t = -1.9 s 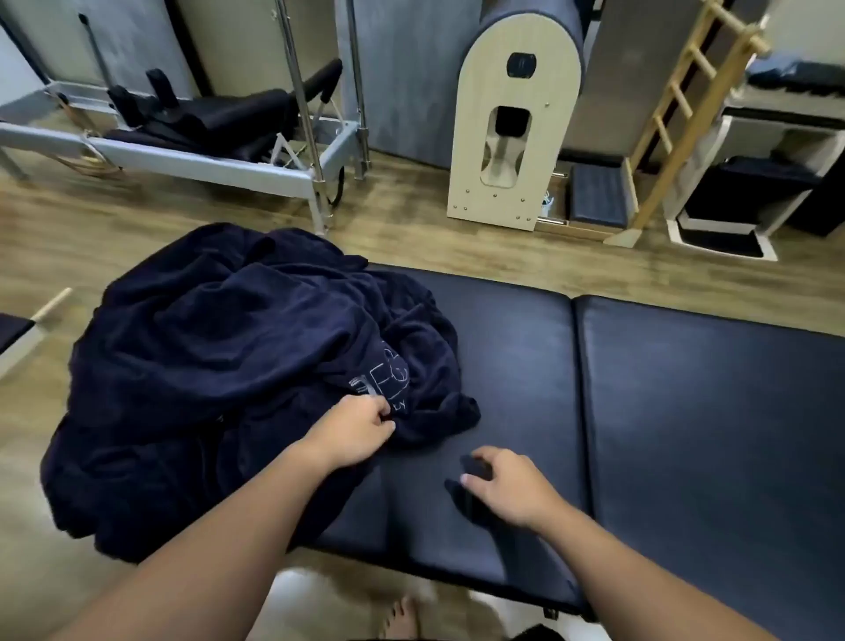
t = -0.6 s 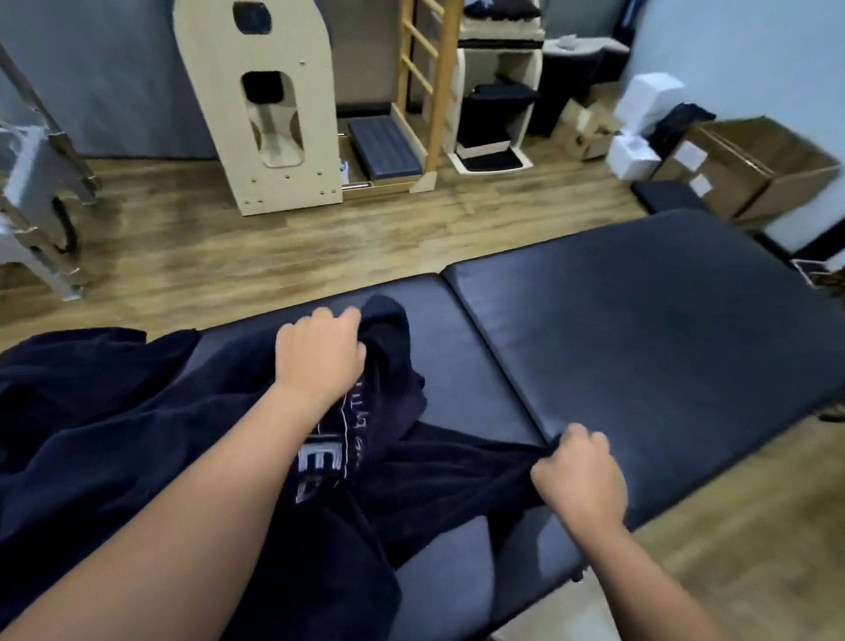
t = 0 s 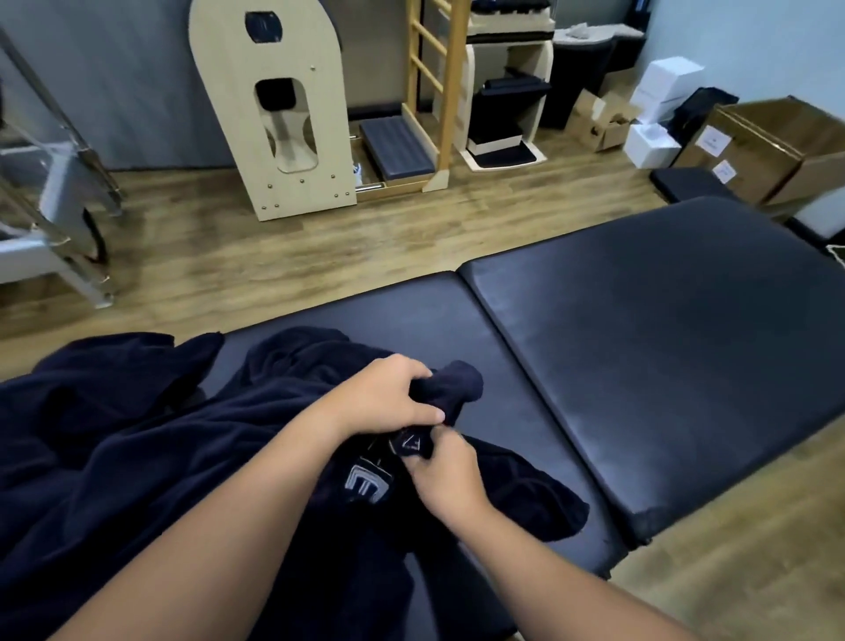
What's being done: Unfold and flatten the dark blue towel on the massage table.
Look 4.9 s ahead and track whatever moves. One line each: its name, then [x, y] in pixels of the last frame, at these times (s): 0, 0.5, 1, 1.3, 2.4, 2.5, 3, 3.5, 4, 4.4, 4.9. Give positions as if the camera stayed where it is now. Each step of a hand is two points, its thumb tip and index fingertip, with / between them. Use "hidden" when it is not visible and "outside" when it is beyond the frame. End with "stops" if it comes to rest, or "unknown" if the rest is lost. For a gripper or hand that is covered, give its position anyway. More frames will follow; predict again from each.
dark blue towel with white logo: [284, 463] [260, 500] [444, 435] [591, 389] [712, 378] [718, 355] [694, 391] [740, 361] [819, 292] [732, 314] [786, 293]
left hand: [441, 414]/[433, 400] [304, 441]/[302, 425] [538, 355]/[537, 337] [693, 334]/[707, 318] [701, 282]/[703, 286] [696, 246]/[696, 253] [721, 320]/[674, 295] [720, 259]/[713, 260] [805, 172]/[803, 166] [765, 273]/[738, 241] [770, 198]/[765, 201]
right hand: [392, 452]/[413, 435] [450, 443]/[447, 410] [667, 398]/[669, 347] [830, 379]/[820, 345] [837, 385]/outside outside [826, 411]/outside [830, 373]/outside outside outside outside

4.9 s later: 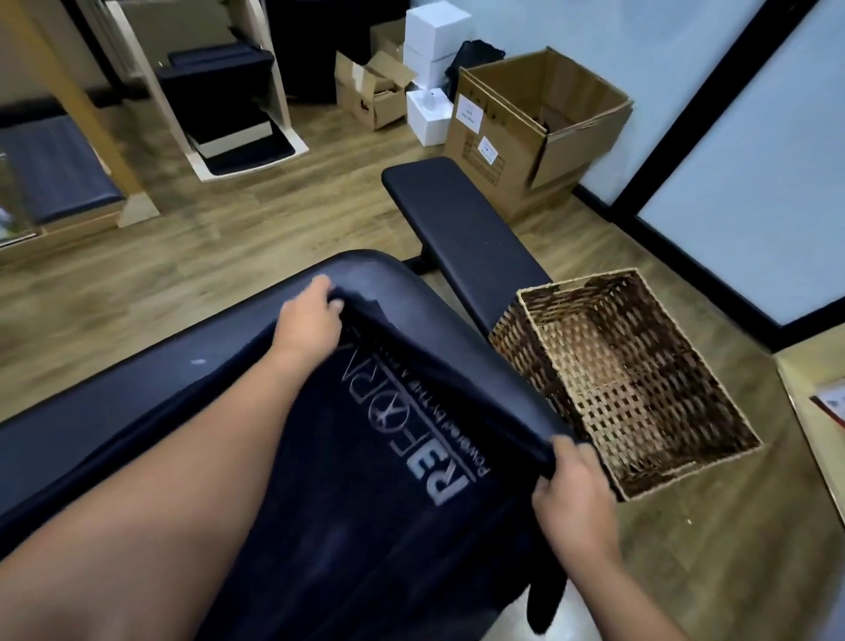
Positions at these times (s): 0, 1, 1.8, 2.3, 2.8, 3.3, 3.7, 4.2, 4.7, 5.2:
dark blue towel with white logo: [330, 502] [212, 428] [196, 427] [206, 478] [135, 607] outside outside outside outside outside
left hand: [332, 300]/[327, 306] [338, 430]/[307, 350] [333, 432]/[304, 350] [336, 429]/[303, 358] outside outside outside outside outside outside
right hand: [550, 486]/[549, 455] [381, 272]/[384, 260] [356, 250]/[366, 221] [353, 413]/[347, 376] [409, 569]/[405, 547] [435, 577]/[430, 567] [436, 602]/[446, 601] outside outside [537, 599]/[512, 561]

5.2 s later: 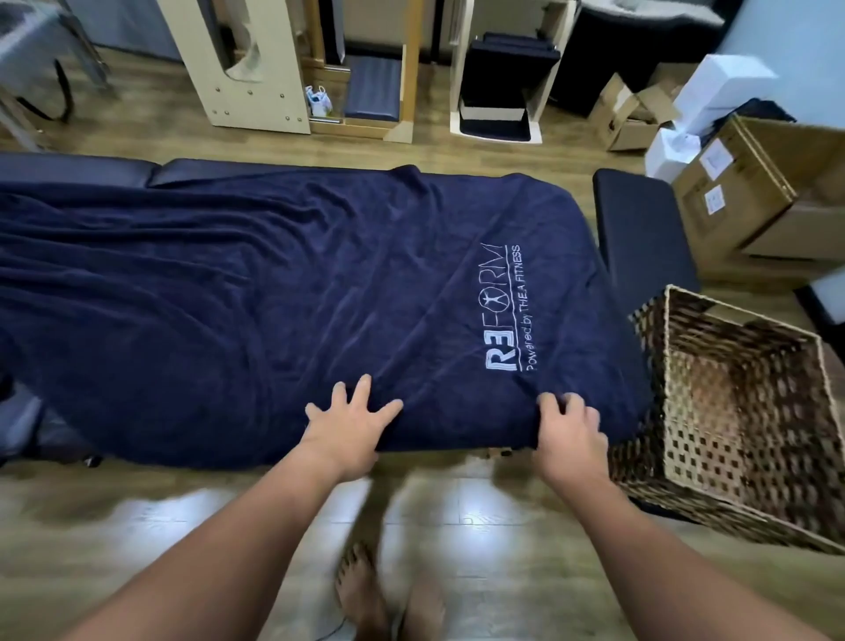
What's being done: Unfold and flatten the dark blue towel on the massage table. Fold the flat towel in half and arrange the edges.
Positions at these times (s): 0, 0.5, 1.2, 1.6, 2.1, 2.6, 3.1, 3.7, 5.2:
dark blue towel with white logo: [291, 311] [333, 317] [330, 321] [263, 313] [168, 312] [175, 281] [182, 266] [172, 231] outside
left hand: [374, 448]/[395, 399] [423, 460]/[456, 406] [248, 452]/[253, 443] [75, 456]/[94, 407] [67, 436]/[47, 443] [81, 335]/[83, 318] [116, 201]/[116, 193] [125, 138]/[122, 138] outside
right hand: [549, 443]/[546, 408] [603, 457]/[613, 437] [390, 446]/[384, 422] [264, 454]/[261, 424] [145, 433]/[177, 441] [176, 341]/[201, 317] [215, 206]/[226, 199] [233, 153]/[231, 148] outside

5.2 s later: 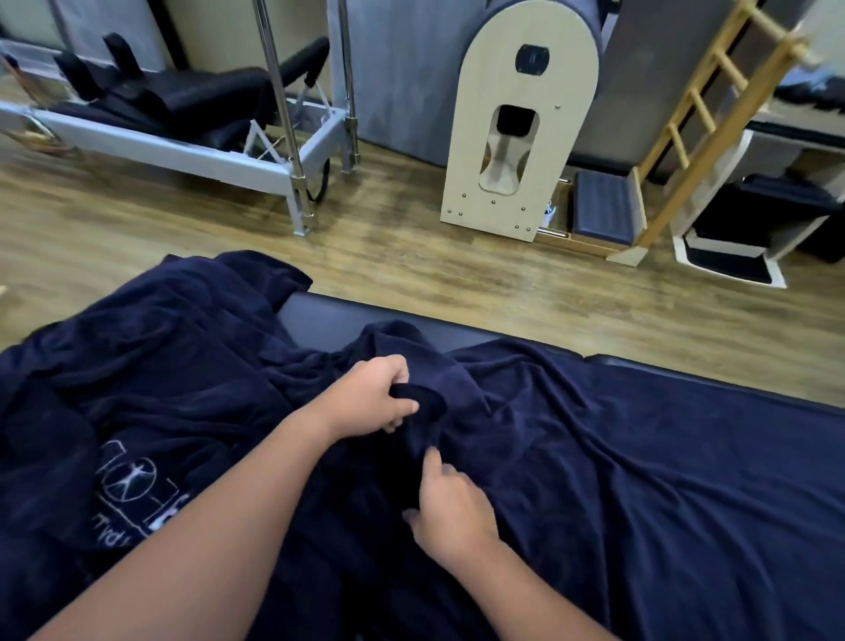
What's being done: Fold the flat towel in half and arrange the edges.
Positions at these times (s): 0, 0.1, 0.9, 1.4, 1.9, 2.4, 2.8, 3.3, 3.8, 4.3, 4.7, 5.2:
dark blue towel with white logo: [581, 489] [583, 495] [776, 576] [787, 578] [814, 595] outside outside outside outside outside outside outside
left hand: [410, 405]/[393, 395] [415, 410]/[398, 395] [523, 418]/[571, 409] [516, 411]/[508, 414] [625, 436]/[654, 376] outside outside outside outside outside outside outside
right hand: [413, 509]/[429, 455] [443, 512]/[435, 512] outside [605, 560]/[633, 544] outside outside outside outside outside outside outside outside

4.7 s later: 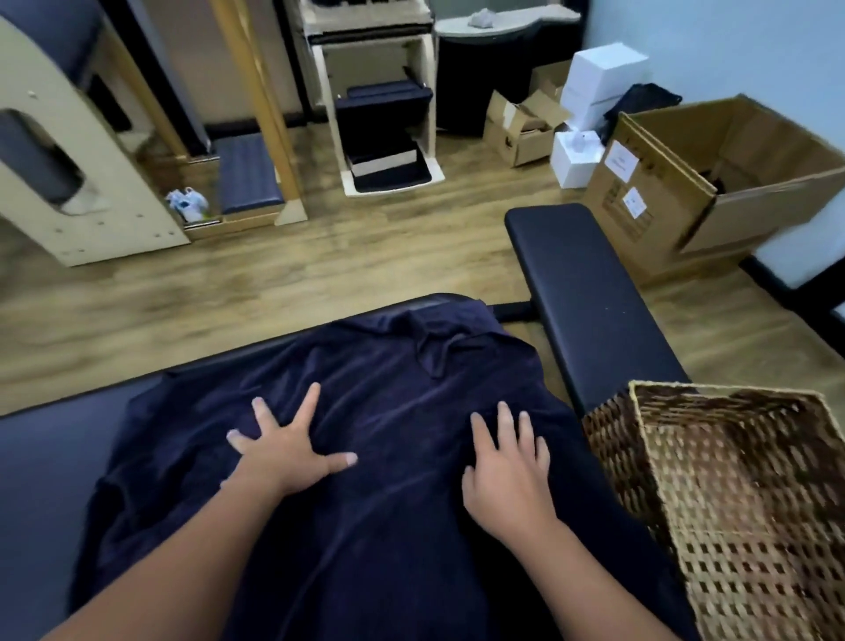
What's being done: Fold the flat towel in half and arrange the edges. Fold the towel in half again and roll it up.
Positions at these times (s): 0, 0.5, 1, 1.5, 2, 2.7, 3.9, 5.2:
dark blue towel with white logo: [376, 476] [348, 452] [338, 458] [301, 466] [291, 464] [295, 493] outside outside
left hand: [359, 448]/[312, 382] [361, 455]/[316, 373] [313, 435]/[284, 379] [172, 417]/[150, 413] [60, 373]/[62, 365] [114, 543]/[106, 509] outside outside
right hand: [471, 461]/[479, 408] [432, 340]/[458, 296] [333, 416]/[321, 352] [339, 410]/[319, 352] [321, 420]/[288, 353] [201, 581]/[215, 486] outside outside

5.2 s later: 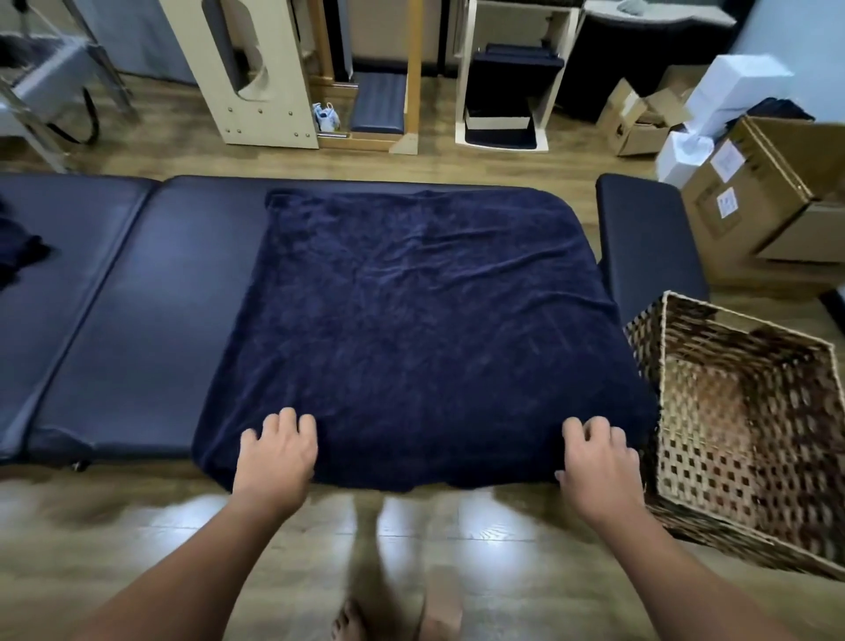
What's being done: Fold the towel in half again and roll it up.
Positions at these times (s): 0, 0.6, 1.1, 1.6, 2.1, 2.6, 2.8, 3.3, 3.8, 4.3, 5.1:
dark blue towel with white logo: [429, 337] [431, 331] [421, 251] [418, 244] [426, 239] [426, 243] [429, 251] [426, 256] [422, 247] [424, 251] [428, 259]
left hand: [280, 498]/[289, 459] [270, 375]/[286, 356] [309, 228]/[317, 210] [336, 298]/[348, 271] [335, 230]/[333, 228] [339, 172]/[338, 162] [359, 203]/[364, 180] [398, 255]/[396, 212] [418, 274]/[405, 262] [399, 332]/[409, 315] [405, 333]/[400, 316]
right hand: [566, 492]/[575, 454] [578, 387]/[579, 381] [543, 248]/[531, 238] [503, 301]/[495, 276] [509, 290]/[512, 286] [533, 183]/[537, 185] [510, 228]/[513, 201] [546, 191]/[541, 194] [497, 248]/[499, 230] [581, 315]/[605, 307] [615, 322]/[631, 310]

